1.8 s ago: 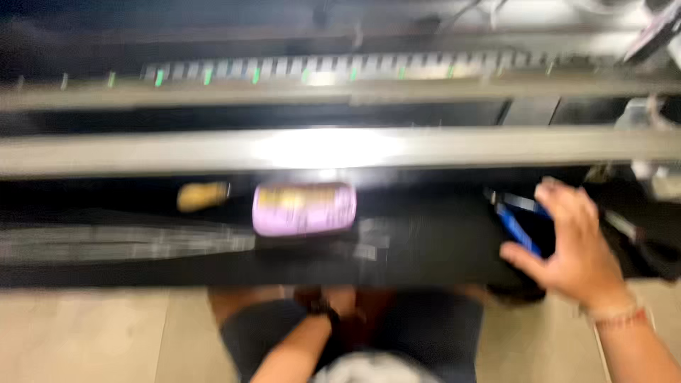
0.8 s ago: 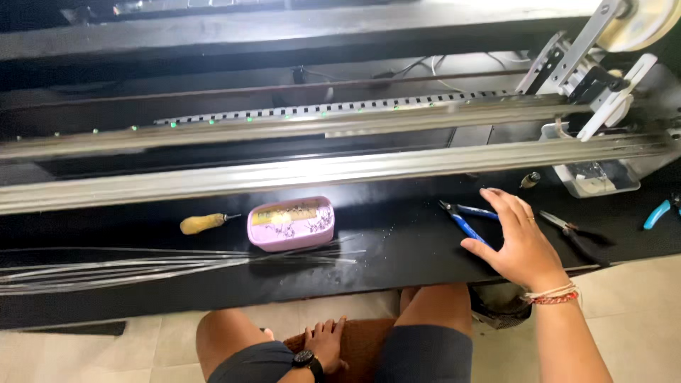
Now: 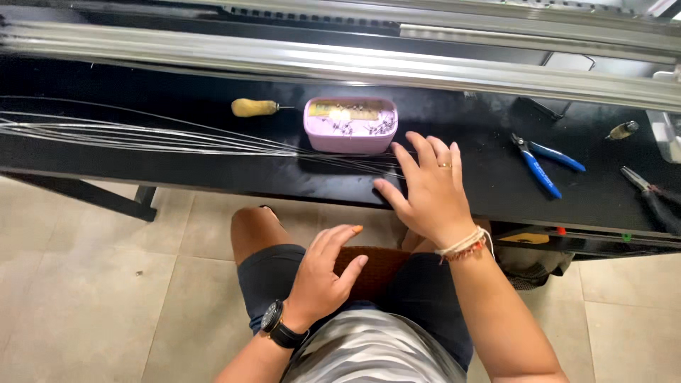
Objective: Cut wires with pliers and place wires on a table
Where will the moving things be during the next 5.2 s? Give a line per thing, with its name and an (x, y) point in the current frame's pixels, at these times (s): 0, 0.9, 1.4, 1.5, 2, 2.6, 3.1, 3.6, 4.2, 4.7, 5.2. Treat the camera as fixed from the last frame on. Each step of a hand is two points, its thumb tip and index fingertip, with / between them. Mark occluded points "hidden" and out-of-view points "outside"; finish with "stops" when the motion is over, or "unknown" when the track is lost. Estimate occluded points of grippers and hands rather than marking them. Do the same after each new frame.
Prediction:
bundle of long thin wires: (176, 139) (187, 180) (212, 204) (188, 205) (253, 141) (438, 130) (447, 148) (418, 170) (336, 206) (294, 215) (264, 221)
orange-handled snips: (561, 231) (561, 231) (561, 231) (561, 231) (561, 231) (561, 231) (561, 231) (561, 231) (561, 231) (553, 236) (577, 224)
left hand: (362, 256)/(360, 230) (309, 197)/(327, 192) (27, 161)/(21, 158) outside (351, 218)/(330, 211) (414, 218)/(423, 223) (403, 239)/(407, 247) (457, 196)/(450, 159) (403, 186)/(404, 180) unknown
right hand: (378, 184)/(396, 148) (408, 238)/(406, 233) (458, 254)/(455, 247) (438, 243)/(436, 237) (405, 222)/(402, 217) (429, 196)/(418, 172) (421, 220)/(415, 212) (418, 233)/(418, 222) (396, 253)/(406, 214) (558, 212)/(577, 202) (582, 215)/(591, 207)

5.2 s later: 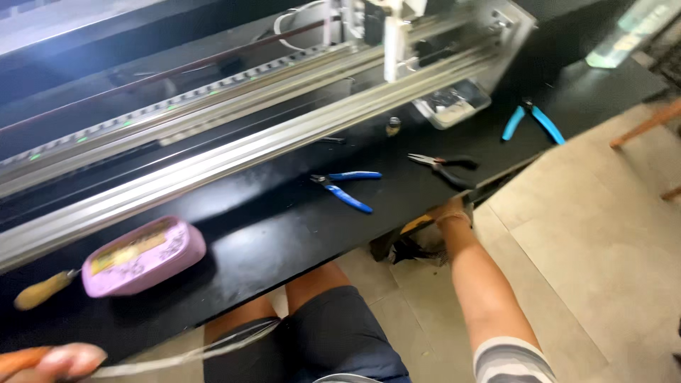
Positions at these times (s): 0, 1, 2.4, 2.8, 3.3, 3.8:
bundle of long thin wires: (170, 360) (92, 364) outside outside outside outside
orange-handled snips: (419, 209) (318, 185) (234, 279) (256, 249) (257, 274) (264, 276)
left hand: (67, 351)/(87, 382) outside outside outside outside outside
right hand: (435, 186)/(439, 175) (282, 166)/(231, 143) (301, 239)/(159, 228) (324, 228)/(185, 224) (322, 230)/(203, 246) (333, 244)/(209, 252)

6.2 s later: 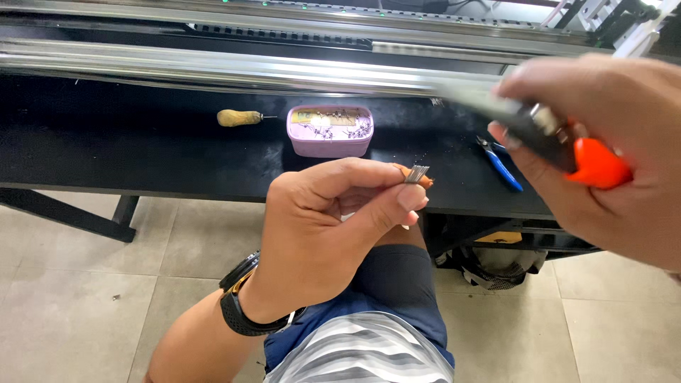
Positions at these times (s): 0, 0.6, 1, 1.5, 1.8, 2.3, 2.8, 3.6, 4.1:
bundle of long thin wires: (415, 176) (429, 177) (439, 173) (450, 172) (405, 209) (245, 256) (262, 242) (357, 168) (354, 206)
orange-handled snips: (548, 133) (516, 176) (528, 171) (536, 173) outside outside outside (482, 251) (446, 258)
clear plastic container: hidden hidden hidden hidden (632, 129) (643, 153) (657, 170) (428, 149) (428, 149)
left hand: (414, 204)/(412, 184) (433, 203)/(428, 186) (438, 201)/(435, 179) (451, 195)/(442, 181) (411, 180)/(410, 166) (191, 245)/(205, 238) unknown
right hand: (521, 147)/(490, 113) (571, 168)/(484, 132) (550, 171)/(501, 120) (574, 150)/(493, 125) (676, 113)/(625, 74) (676, 182)/outside outside (458, 234)/(468, 208) (441, 245)/(427, 216)

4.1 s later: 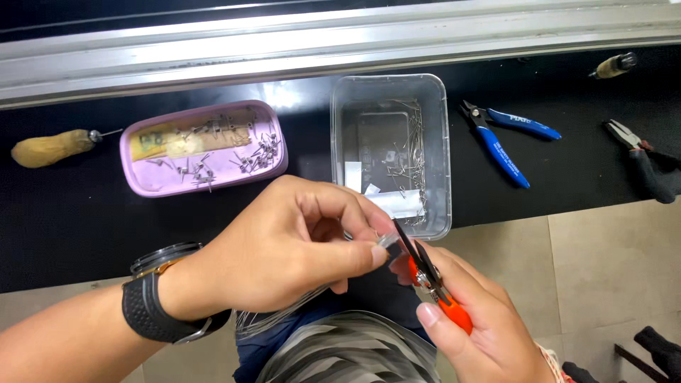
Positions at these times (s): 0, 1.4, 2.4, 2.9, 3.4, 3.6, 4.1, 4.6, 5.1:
bundle of long thin wires: (271, 317) (383, 244) (335, 278) (291, 271) (266, 268) (259, 267) (318, 354) outside (313, 380)
orange-handled snips: (431, 282) (422, 284) (530, 292) outside (408, 296) (384, 315) stops
clear plastic container: (390, 155) (390, 155) (447, 168) outside (675, 47) stops
small steel ruler: hidden hidden hidden hidden hidden hidden (510, 175) (480, 215) (294, 357)
left hand: (384, 254)/(369, 264) (382, 252)/(365, 270) (217, 322)/(254, 314) unknown
right hand: (423, 304)/(400, 242) (414, 296)/(400, 251) (507, 270)/(522, 249) outside (385, 329)/(377, 295) (478, 219)/(472, 206) (513, 182)/(503, 186) (426, 282)/(414, 267) outside/(335, 333)

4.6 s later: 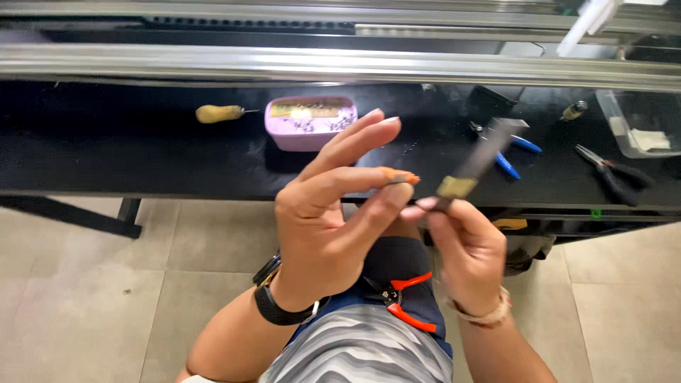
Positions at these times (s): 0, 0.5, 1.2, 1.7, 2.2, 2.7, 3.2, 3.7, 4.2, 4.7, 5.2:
bundle of long thin wires: (396, 181) (382, 168) (375, 237) (330, 243) (327, 237) (318, 308) (315, 261) (322, 260) (304, 272) (306, 266) (335, 271)
orange-handled snips: (396, 297) (396, 297) (396, 297) (396, 297) (396, 297) (396, 297) (396, 297) (396, 297) (389, 305) (405, 296) (311, 315)
small steel ruler: (470, 168) (370, 150) (284, 273) (281, 287) (277, 300) (274, 314) (272, 298) (279, 310) (250, 346) (259, 315) (285, 309)
left hand: (399, 186)/(402, 179) (375, 175)/(371, 165) (268, 289)/(283, 239) (237, 293)/(255, 354) (250, 297)/(256, 355) (254, 322)/(279, 330) (263, 309)/(279, 318) (279, 303)/(282, 285) (257, 335)/(270, 319) (262, 312)/(279, 311) (286, 313)/(289, 330)
right hand: (435, 217)/(428, 210) (379, 215)/(380, 188) (367, 248)/(358, 245) (311, 304)/(316, 323) (298, 308)/(311, 333) (305, 312)/(308, 303) (302, 294)/(291, 289) (285, 294)/(280, 302) (388, 324)/(398, 285) (419, 322)/(399, 282) (328, 337)/(314, 308)

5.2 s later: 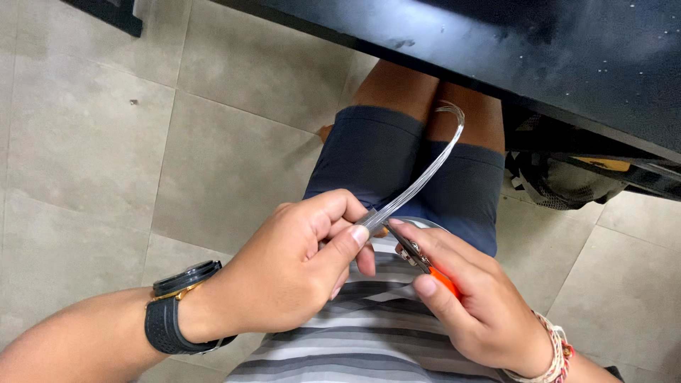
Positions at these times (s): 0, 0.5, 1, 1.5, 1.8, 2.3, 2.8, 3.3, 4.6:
bundle of long thin wires: (426, 178) (430, 183) (440, 182) (399, 143) (399, 143) (399, 143) (390, 153) (470, 164) hidden
orange-handled snips: (421, 262) (417, 266) (415, 264) (420, 262) (441, 247) (465, 218) (476, 218) (476, 218) hidden
small steel ruler: (364, 224) (362, 232) (366, 234) (370, 231) (374, 265) outside outside outside (572, 112)
short cut wire pieces: hidden hidden hidden (375, 229) (378, 263) (540, 3) outside stops
left hand: (365, 231)/(365, 254) (363, 238)/(368, 265) (367, 238)/(366, 269) (368, 237)/(368, 266) (364, 265)/(367, 278) outside outside (361, 22)/outside outside/(660, 149)
right hand: (420, 280)/(396, 227) (420, 288)/(395, 235) (418, 291)/(410, 242) (422, 286)/(417, 243) (430, 266)/(426, 224) (433, 235)/(437, 203) (413, 142)/(424, 109) (446, 124)/(444, 109) (564, 181)/(539, 154)

